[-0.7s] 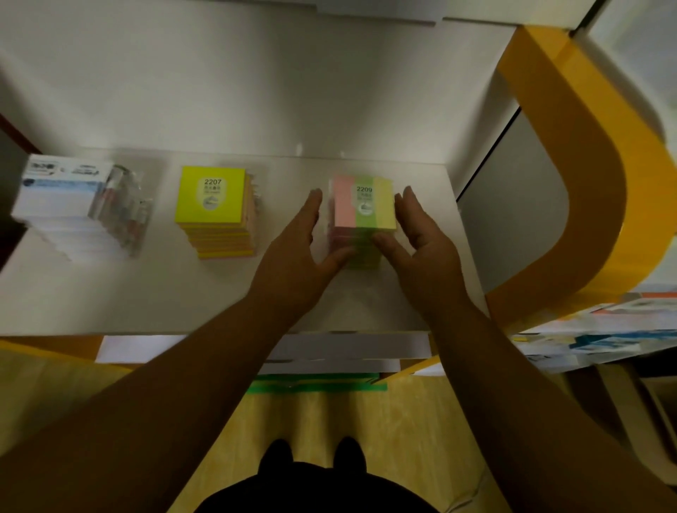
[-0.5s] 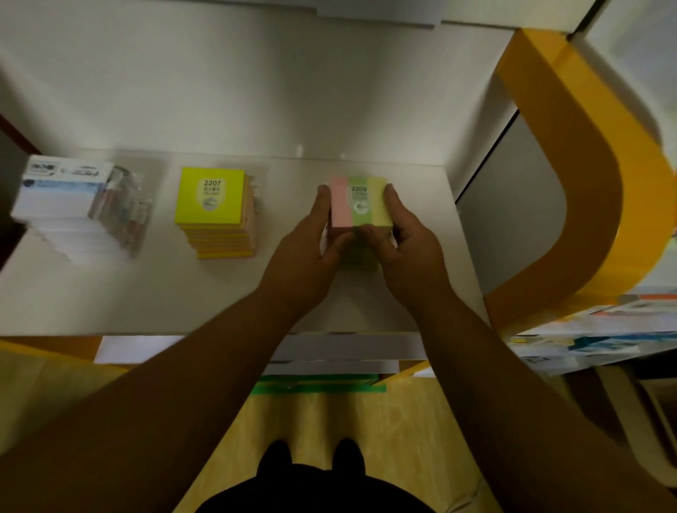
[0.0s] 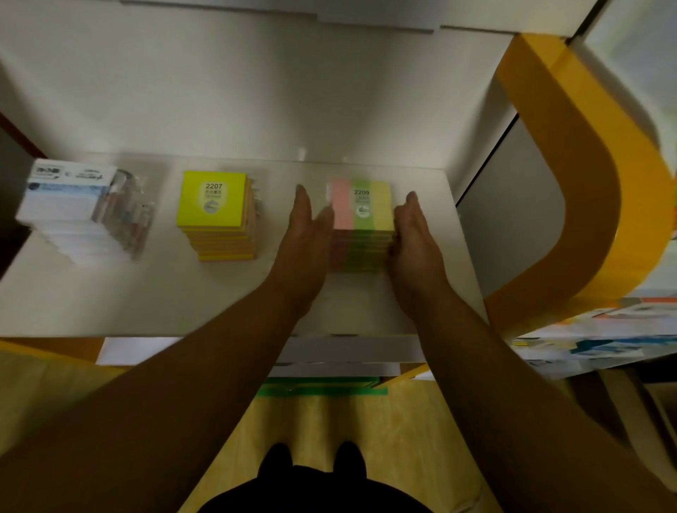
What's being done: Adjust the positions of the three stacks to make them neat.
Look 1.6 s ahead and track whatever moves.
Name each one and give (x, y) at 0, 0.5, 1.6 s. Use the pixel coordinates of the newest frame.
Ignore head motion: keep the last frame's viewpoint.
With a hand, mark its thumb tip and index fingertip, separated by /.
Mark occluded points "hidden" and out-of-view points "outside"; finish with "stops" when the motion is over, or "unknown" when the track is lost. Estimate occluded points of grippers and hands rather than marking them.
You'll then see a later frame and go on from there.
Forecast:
left hand: (329, 209)/(301, 189) (343, 196)/(339, 201) (126, 213)/(125, 180)
right hand: (398, 205)/(407, 192) (406, 195)/(379, 192) (270, 203)/(262, 186)

